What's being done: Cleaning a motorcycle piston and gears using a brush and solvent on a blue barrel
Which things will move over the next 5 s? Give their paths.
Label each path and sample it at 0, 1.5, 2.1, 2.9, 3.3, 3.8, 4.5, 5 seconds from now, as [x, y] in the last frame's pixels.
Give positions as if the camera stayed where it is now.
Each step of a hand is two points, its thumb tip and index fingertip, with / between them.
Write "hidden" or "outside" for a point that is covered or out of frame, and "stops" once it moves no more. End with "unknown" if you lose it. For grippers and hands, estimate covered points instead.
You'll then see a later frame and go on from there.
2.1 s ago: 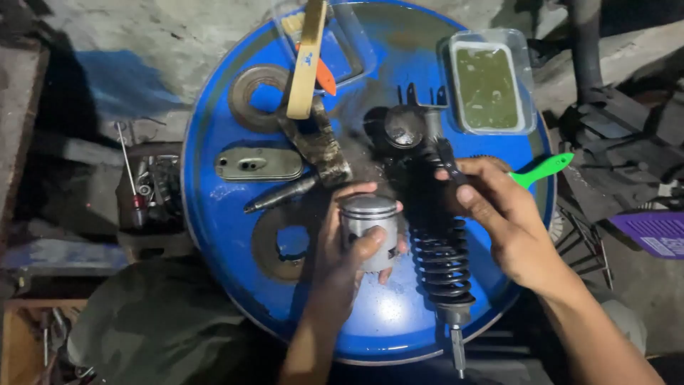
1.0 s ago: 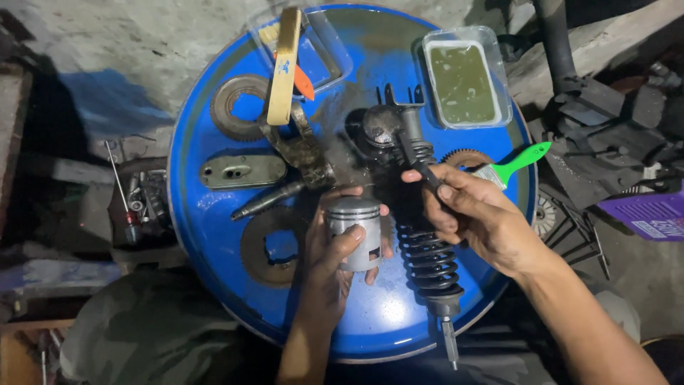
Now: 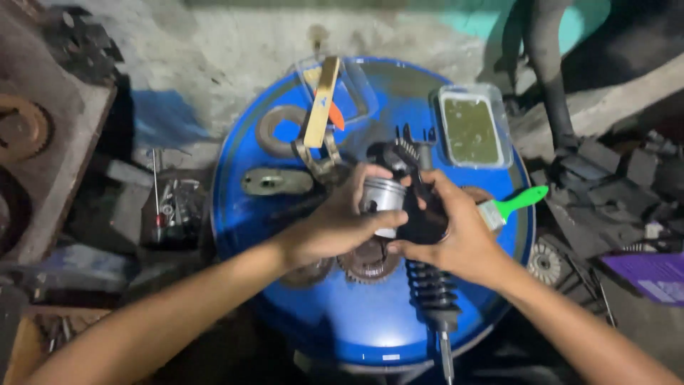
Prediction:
clean silver piston: [382, 204] [422, 186] [428, 181] [424, 165] [420, 162] [389, 172] [395, 169] [389, 167]
small black wire brush: [417, 180] [417, 146] [427, 142] [437, 136] [444, 135] [423, 151] [428, 147] [429, 150]
left hand: [413, 215]/[391, 180] [277, 313]/[294, 331] [401, 218]/[408, 216] [391, 171]/[388, 167] [427, 211]/[399, 140] [389, 172]/[407, 135] [400, 184]/[393, 128] [396, 177]/[393, 132]
right hand: [393, 248]/[406, 183] [434, 183]/[423, 182] [442, 183]/[426, 167] [429, 171]/[430, 145] [425, 178]/[427, 148] [397, 218]/[403, 152] [407, 202]/[406, 142] [416, 188]/[418, 142]

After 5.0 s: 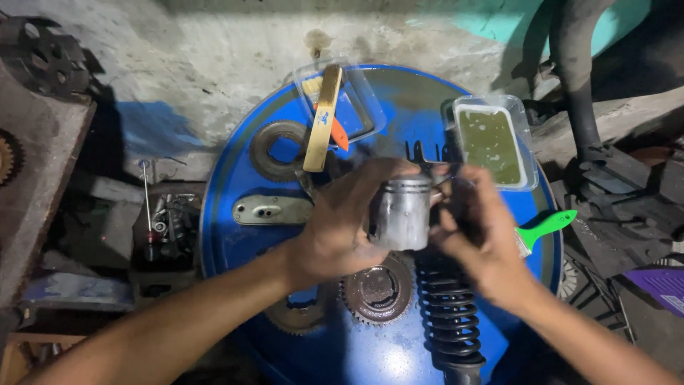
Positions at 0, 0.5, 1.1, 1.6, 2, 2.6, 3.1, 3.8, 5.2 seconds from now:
clean silver piston: [403, 214] [391, 209] [387, 210] [388, 215] [387, 212] [404, 209] [488, 171] [492, 145] [488, 155]
small black wire brush: [449, 187] [454, 196] [449, 213] [449, 213] [435, 227] [427, 197] [489, 128] [490, 130] [501, 140]
left hand: [411, 222]/[408, 174] [409, 212]/[402, 165] [383, 227]/[401, 169] [387, 243]/[403, 179] [387, 232]/[404, 180] [400, 226]/[409, 178] [417, 251]/[430, 180] [410, 279]/[437, 254] [404, 274]/[428, 248]
right hand: [433, 232]/[436, 177] [479, 218]/[460, 208] [471, 222]/[474, 244] [470, 218]/[472, 239] [452, 232]/[466, 251] [403, 231]/[409, 175] [495, 165]/[495, 141] [494, 160]/[513, 118] [511, 174]/[515, 132]

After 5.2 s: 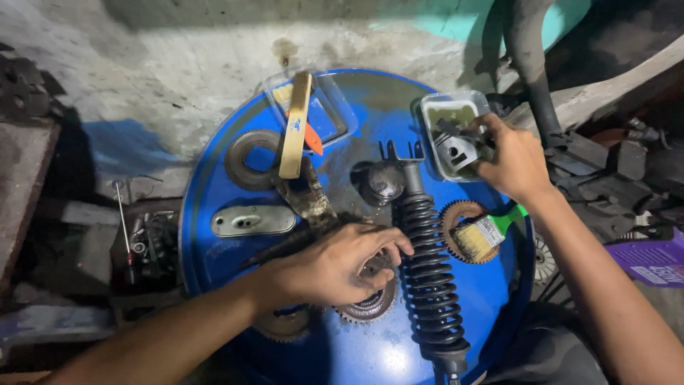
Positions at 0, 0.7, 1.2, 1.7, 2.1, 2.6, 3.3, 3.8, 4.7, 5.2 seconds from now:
clean silver piston: [457, 150] [456, 140] [452, 140] [453, 143] [459, 142] [465, 137] [467, 138] [466, 141] [453, 134] [466, 138]
small black wire brush: [468, 135] [466, 137] [465, 142] [467, 147] [484, 139] [482, 125] [461, 128] [473, 124] [453, 118] [464, 120]
left hand: [384, 272]/[406, 245] [379, 267]/[399, 238] [381, 275]/[400, 243] [383, 277]/[403, 262] [382, 269]/[400, 255] [380, 269]/[395, 262] [381, 268]/[394, 250] [379, 269]/[393, 253] stops
right hand: [480, 166]/[480, 127] [472, 155]/[476, 133] [469, 158]/[475, 136] [486, 160]/[477, 133] [488, 150]/[483, 130] [489, 137]/[486, 117] [453, 159]/[475, 127] [451, 160]/[487, 121] [444, 153]/[477, 122] [454, 158]/[485, 127]

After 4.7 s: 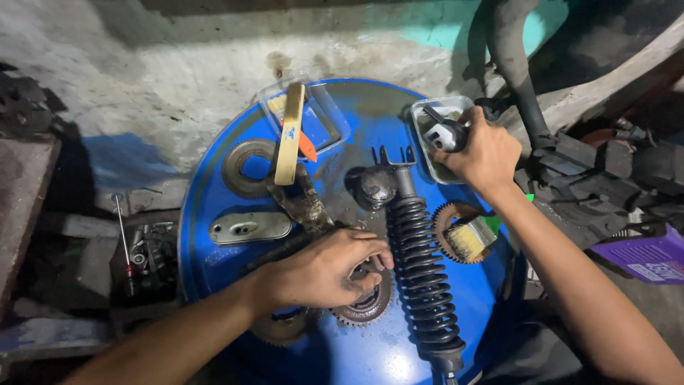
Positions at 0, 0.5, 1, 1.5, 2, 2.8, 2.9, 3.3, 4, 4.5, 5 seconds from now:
clean silver piston: [445, 137] [457, 140] [448, 140] [451, 144] [454, 141] [472, 135] [472, 135] [481, 133] [391, 164] [386, 169] [356, 170]
small black wire brush: [444, 121] [454, 123] [455, 124] [459, 125] [466, 120] [474, 117] [472, 121] [498, 97] [378, 151] [449, 132] [408, 143]
left hand: [376, 275]/[388, 259] [377, 274]/[388, 258] [375, 272]/[388, 254] [376, 275]/[388, 254] [374, 275]/[388, 253] [382, 262]/[390, 258] [384, 261]/[391, 258] [386, 255]/[392, 257] [365, 209]/[353, 161] [398, 201]/[386, 145] [367, 193]/[361, 144]
right hand: [437, 155]/[467, 125] [446, 160]/[475, 129] [439, 160]/[468, 126] [445, 171]/[480, 138] [453, 155]/[484, 126] [455, 147]/[486, 112] [453, 147]/[485, 112] [479, 141]/[511, 118] [387, 188]/[390, 141] [434, 138]/[433, 135] [398, 209]/[419, 165]

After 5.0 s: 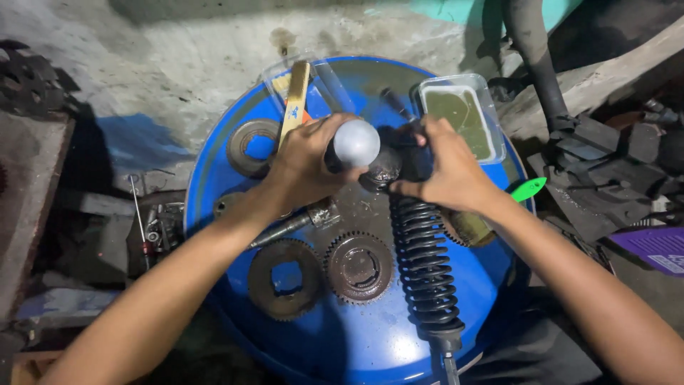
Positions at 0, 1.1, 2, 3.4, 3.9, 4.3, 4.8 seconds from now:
clean silver piston: [354, 147] [357, 175] [363, 180] [336, 167] stops
dark dirty piston: [381, 168] [408, 182] [410, 181] [384, 163] [378, 164] [377, 167] [381, 158]
small black wire brush: [408, 119] [431, 132] [434, 126] [381, 129] [387, 133] [381, 135] [390, 129]
left hand: [365, 170]/[359, 120] [367, 186]/[362, 173] [359, 189]/[362, 178] [337, 174]/[346, 159] [337, 171]/[348, 154] [333, 172]/[344, 158] [329, 165]/[339, 164]
right hand: [397, 187]/[419, 142] [415, 184]/[440, 156] [404, 187]/[435, 160] [377, 161]/[406, 144] [391, 171]/[399, 149] [385, 182]/[396, 153] [389, 169]/[395, 138]

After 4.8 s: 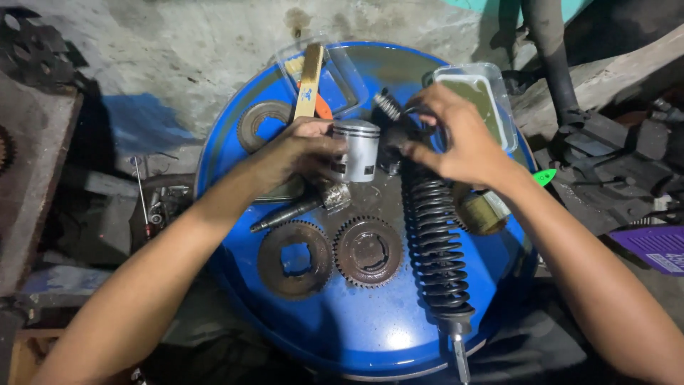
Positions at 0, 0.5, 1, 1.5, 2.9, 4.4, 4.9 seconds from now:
clean silver piston: [355, 151] [355, 148] [362, 149] [367, 164] [387, 180] [371, 210] [372, 212]
dark dirty piston: [398, 144] [398, 145] [409, 157] [414, 180] [392, 141] stops
small black wire brush: [408, 114] [406, 111] [440, 86] [437, 105] [427, 164] [424, 206] [425, 196]
left hand: [352, 146]/[359, 146] [361, 138]/[350, 135] [373, 152]/[375, 129] [370, 163]/[379, 150] [410, 189]/[384, 149] [393, 218]/[379, 186] [398, 210]/[380, 188]
right hand: [406, 155]/[414, 125] [406, 161]/[426, 130] [418, 151]/[450, 118] [438, 185]/[447, 131] [437, 170]/[437, 174] [431, 214]/[443, 220] [430, 199]/[438, 204]

